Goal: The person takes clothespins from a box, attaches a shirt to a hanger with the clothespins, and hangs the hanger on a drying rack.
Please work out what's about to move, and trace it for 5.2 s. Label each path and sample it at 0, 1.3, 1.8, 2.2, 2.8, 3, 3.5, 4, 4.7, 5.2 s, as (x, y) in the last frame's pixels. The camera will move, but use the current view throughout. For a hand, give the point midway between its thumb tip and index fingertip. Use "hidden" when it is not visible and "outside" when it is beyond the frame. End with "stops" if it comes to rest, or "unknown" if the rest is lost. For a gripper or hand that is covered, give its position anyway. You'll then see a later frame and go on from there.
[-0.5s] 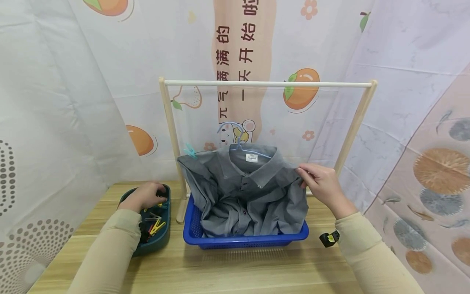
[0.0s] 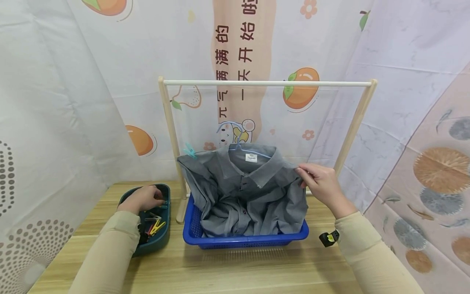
teal clothespin: hidden hidden hidden hidden hidden hidden hidden (155, 183) (156, 169) (158, 165)
left hand: (160, 204) (160, 205) (163, 207) (162, 208) (160, 206) (159, 204) (156, 197) (155, 187) (153, 172) (153, 165)

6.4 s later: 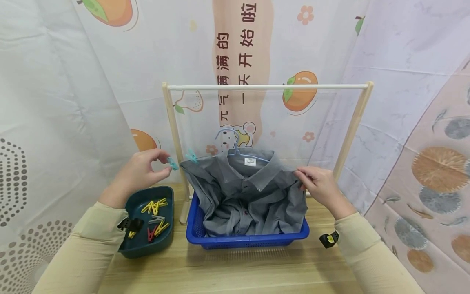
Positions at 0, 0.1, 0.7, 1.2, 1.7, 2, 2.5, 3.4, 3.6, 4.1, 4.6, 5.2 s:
teal clothespin: (173, 164) (174, 164) (183, 166) (193, 168) (203, 171) (210, 172) (224, 174) (242, 170) (245, 168) (247, 165) (253, 161) (264, 161)
left hand: (165, 165) (167, 166) (176, 169) (185, 171) (197, 172) (204, 174) (218, 176) (239, 172) (242, 170) (244, 165) (250, 162) (261, 162)

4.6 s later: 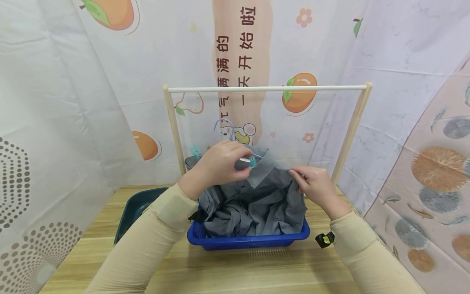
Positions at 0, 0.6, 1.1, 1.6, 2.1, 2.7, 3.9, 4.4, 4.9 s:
teal clothespin: (253, 162) (264, 162) (270, 160) (272, 162) (275, 164) (277, 167) (277, 167) (278, 165) (279, 164)
left hand: (249, 163) (261, 162) (267, 160) (269, 163) (270, 164) (273, 166) (274, 168) (270, 166) (262, 164)

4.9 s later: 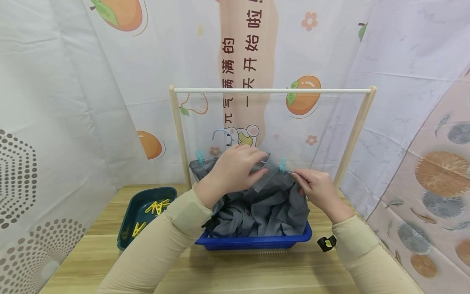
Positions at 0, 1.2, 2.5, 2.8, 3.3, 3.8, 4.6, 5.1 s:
left hand: (266, 164) (227, 159) (203, 168) (200, 173) (198, 179) (197, 187) (196, 199) (195, 204)

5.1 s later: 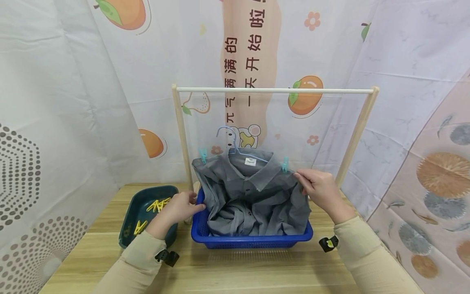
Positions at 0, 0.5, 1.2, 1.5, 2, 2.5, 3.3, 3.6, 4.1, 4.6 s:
gray shirt on a blue hanger: (253, 194) (252, 195) (252, 195) (252, 195) (253, 194) (257, 194) (265, 194) (269, 194) (275, 197) (282, 195)
teal clothespin: (286, 164) (285, 165) (285, 165) (285, 165) (286, 164) (290, 164) (297, 163) (302, 162) (307, 164) (316, 162)
blue plastic basket: (252, 225) (252, 225) (252, 225) (252, 225) (252, 226) (256, 225) (264, 226) (268, 227) (273, 228) (280, 229)
left hand: (197, 203) (196, 207) (196, 207) (197, 208) (197, 208) (200, 208) (209, 209) (213, 210) (217, 211) (224, 211)
right hand: (294, 177) (294, 178) (294, 177) (293, 177) (294, 177) (299, 176) (307, 175) (312, 175) (317, 176) (326, 173)

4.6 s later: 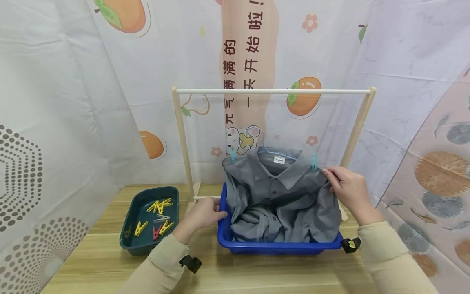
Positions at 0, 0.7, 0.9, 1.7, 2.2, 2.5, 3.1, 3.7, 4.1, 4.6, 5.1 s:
gray shirt on a blue hanger: (281, 195) (293, 194) (294, 194) (293, 189) (291, 181) stops
teal clothespin: (314, 162) (329, 158) (329, 157) (331, 152) (329, 144) (327, 142) (329, 138) stops
blue plastic basket: (279, 229) (293, 229) stops
left hand: (223, 211) (238, 214) (239, 214) (239, 216) (239, 217) (239, 216) (239, 214) (237, 213) (237, 213) (231, 205) (230, 198)
right hand: (325, 173) (339, 171) (340, 170) (341, 164) (338, 156) (336, 154) (338, 150) stops

